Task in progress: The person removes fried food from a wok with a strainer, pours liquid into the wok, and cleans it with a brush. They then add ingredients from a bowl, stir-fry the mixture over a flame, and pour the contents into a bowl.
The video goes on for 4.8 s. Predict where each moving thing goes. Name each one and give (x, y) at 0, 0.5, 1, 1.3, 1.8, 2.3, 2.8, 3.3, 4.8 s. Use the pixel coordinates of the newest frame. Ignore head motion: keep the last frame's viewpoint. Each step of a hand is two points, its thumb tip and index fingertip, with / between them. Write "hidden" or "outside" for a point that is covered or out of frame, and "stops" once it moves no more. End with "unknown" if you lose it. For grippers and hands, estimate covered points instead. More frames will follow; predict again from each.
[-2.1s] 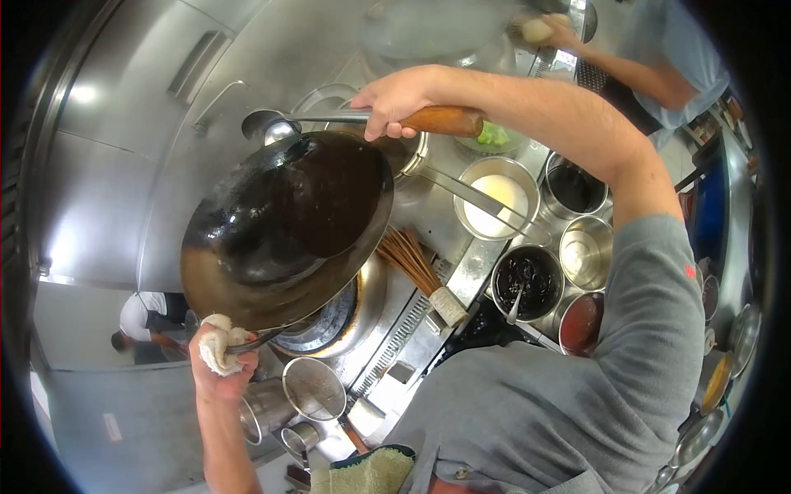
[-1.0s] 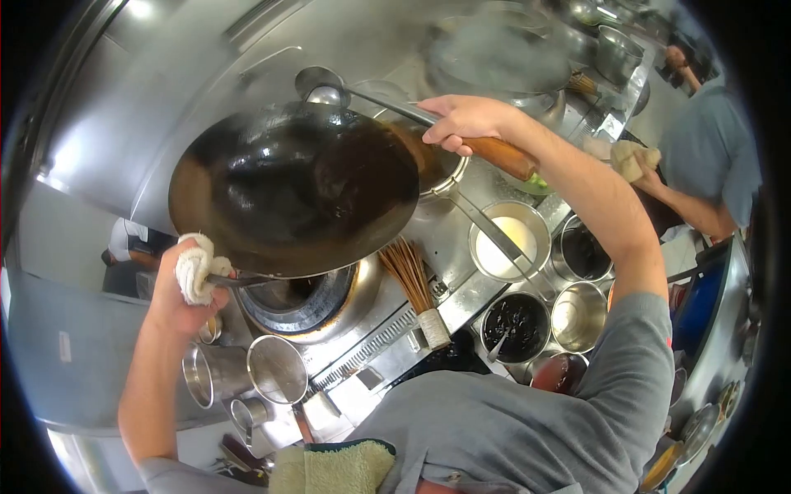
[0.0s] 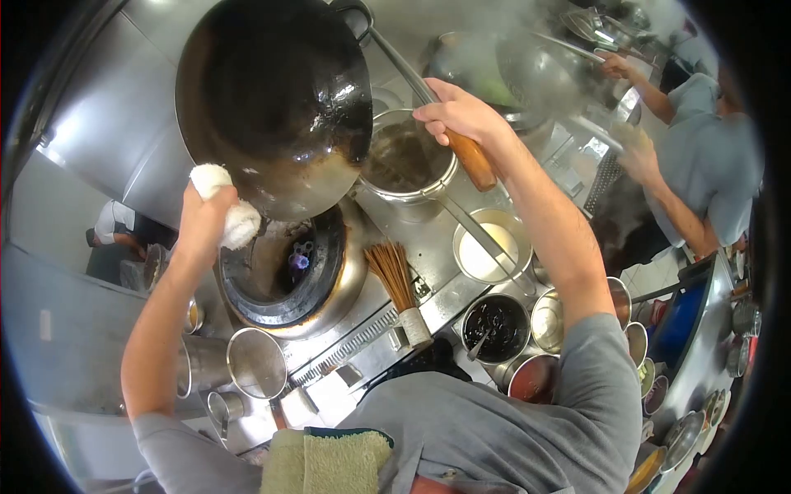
black wok: (274, 105) (274, 150) (274, 266) (268, 261) stops
steel ladle with wooden handle: (418, 86) (342, 69) (323, 230) (313, 318) (317, 292) (337, 177) (318, 160) (299, 273) hidden
white cloth: (229, 210) (257, 267) (267, 354) (272, 328) (273, 326) (272, 378) (275, 428) (285, 427) hidden
left hand: (229, 191)/(227, 180) (253, 259)/(256, 257) (255, 342)/(262, 339) (260, 318)/(268, 314) (263, 315)/(269, 314) (237, 413)/(247, 400) (270, 433)/(277, 415) (287, 430)/(291, 407) unknown
right hand: (418, 111)/(410, 98) (350, 108)/(343, 89) (323, 297)/(321, 264) (318, 362)/(316, 341) (316, 345)/(313, 317) (325, 204)/(332, 194) (306, 158)/(309, 161) (301, 303)/(299, 297) unknown

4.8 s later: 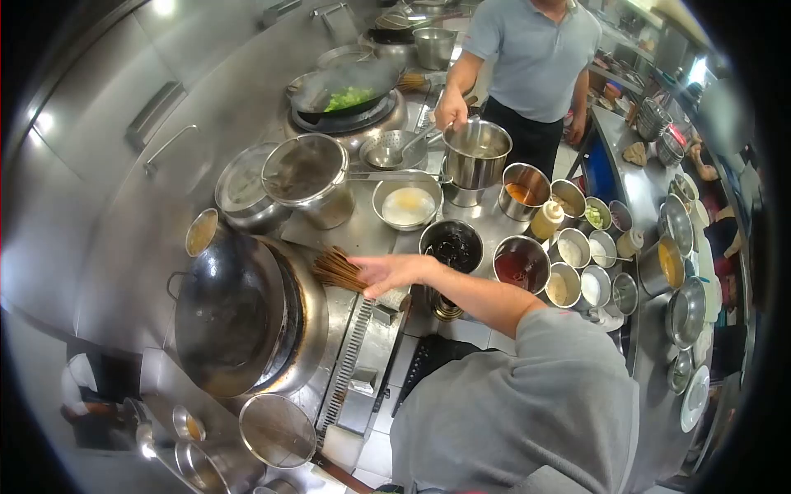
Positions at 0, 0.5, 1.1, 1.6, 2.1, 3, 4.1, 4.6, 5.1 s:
black wok: (229, 315) (229, 315) (229, 315) (229, 315) (229, 315) (229, 315) (229, 316) (207, 338) (202, 339)
white cloth: hidden hidden outside (306, 472) (303, 447) (279, 387) (278, 363) (263, 398) (275, 398)
bamboo wok brush: (352, 274) (312, 265) (253, 250) (217, 327) (213, 322) (210, 276) (225, 354) (313, 286) (333, 280)

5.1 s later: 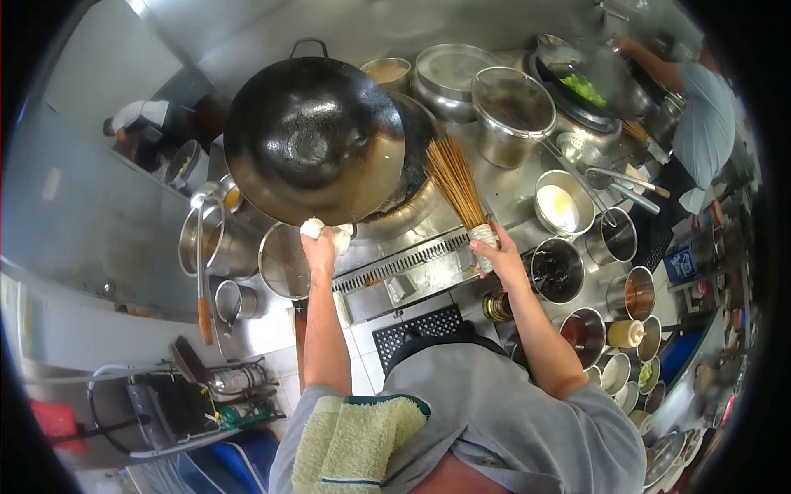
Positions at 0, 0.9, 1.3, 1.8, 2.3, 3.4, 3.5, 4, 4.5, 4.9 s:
black wok: (314, 142) (317, 144) (321, 141) (353, 148) stops
steel ladle with wooden handle: (200, 263) (200, 263) (200, 263) (200, 263) (200, 263) (225, 238) (219, 239) (214, 251) (218, 248) (246, 221)
white cloth: (329, 233) (339, 252) (330, 241) (352, 214) (313, 316) (284, 342) (288, 343) (270, 344) (276, 345) (311, 316)
bamboo wok brush: (463, 198) (401, 135) (479, 214) (471, 209) stops
left hand: (328, 228)/(324, 222) (347, 249)/(330, 240) (338, 238)/(327, 228) (347, 198)/(356, 197) (311, 294)/(326, 292) (286, 336)/(284, 324) (290, 338)/(288, 325) (280, 346)/(273, 333) (285, 352)/(270, 333) (321, 323)/(307, 305)
right hand: (475, 242)/(488, 221) (452, 162)/(427, 133) (500, 240)/(498, 211) (602, 212)/(561, 149) (327, 295)/(307, 283) (209, 260)/(214, 258) (200, 255)/(205, 254) (193, 258)/(198, 261) (207, 248)/(197, 260) (250, 221)/(226, 224)

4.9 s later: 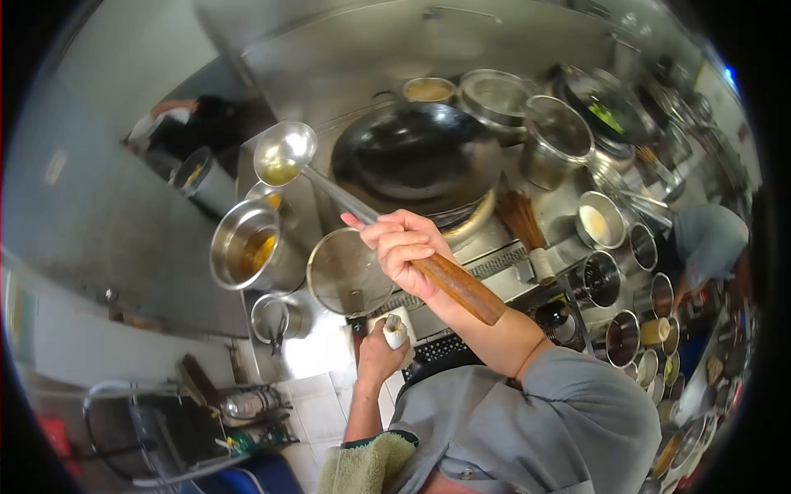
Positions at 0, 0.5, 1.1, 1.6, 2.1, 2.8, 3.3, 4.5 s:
steel ladle with wooden handle: (365, 216) (510, 183) (503, 191) (509, 192) stops
white cloth: (394, 331) (423, 311) (438, 322) stops
left hand: (407, 338)/(387, 319) (437, 316)/(414, 306) (442, 308)/(410, 294) (479, 298)/(468, 263) (487, 376)/(487, 372) (533, 339)/(532, 340) (523, 316)/(519, 316) (531, 375)/(531, 372)
right hand: (391, 214)/(357, 214) (523, 188)/(510, 187) (516, 213)/(507, 205) (664, 270)/(651, 236) outside outside (590, 477)/(591, 474) (693, 448)/(691, 447)

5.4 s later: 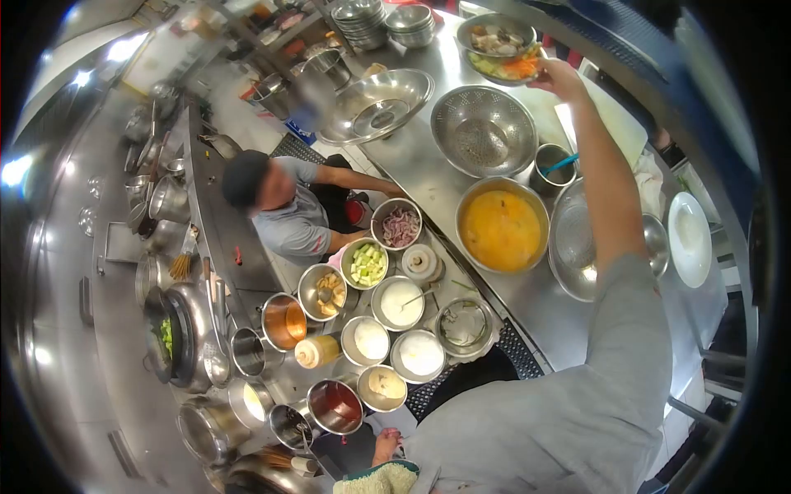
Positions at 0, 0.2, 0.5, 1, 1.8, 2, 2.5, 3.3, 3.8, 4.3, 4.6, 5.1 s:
steel bowl of meat and seafood: (497, 37) (543, 75) (634, 306) (623, 418) (645, 429) (576, 462) outside outside outside stops
steel bowl of chopped vegetables: (507, 65) (547, 112) (616, 312) (610, 415) (626, 378) (618, 363) (618, 363) hidden hidden hidden hidden hidden
left hand: (396, 432)/(397, 429) (397, 433)/(398, 432) (411, 439)/(408, 434) (534, 463)/(537, 452) (609, 428)/(606, 416) (543, 474)/(546, 462) outside outside outside outside stops
right hand: (534, 63)/(533, 68) (586, 111)/(572, 105) (652, 317)/(641, 299) (635, 413)/(632, 408) (642, 404)/(636, 400) (612, 430)/(606, 428) (455, 462)/(460, 458) (366, 234)/(364, 228) (407, 239)/(389, 239) (401, 238)/(392, 234) (394, 221)/(388, 217) (392, 216)/(388, 212)

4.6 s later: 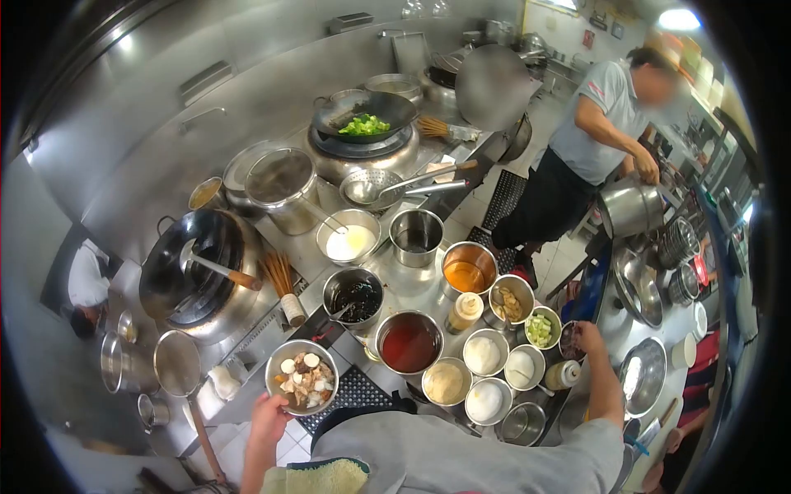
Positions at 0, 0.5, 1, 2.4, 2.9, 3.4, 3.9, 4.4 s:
steel bowl of meat and seafood: (303, 378) (300, 381) (296, 390) (276, 383) (186, 391) (156, 361) (130, 304) (154, 269)
handful of sliced red onion: hidden (574, 335) (572, 329) (505, 232) (195, 253) (178, 269) stops
left hand: (284, 401)/(283, 386) (281, 404)/(283, 390) (281, 410)/(283, 394) (256, 402)/(259, 393) (178, 409)/(177, 394) (151, 380)/(160, 372) (126, 322)/(132, 315) (151, 278)/(142, 264)
right hand: (575, 338)/(575, 332) (575, 334)/(577, 330) (573, 330)/(572, 331) (514, 232)/(505, 223) (202, 238)/(201, 228) (204, 237)/(204, 234) (224, 293)/(213, 270) (203, 301)/(210, 278)

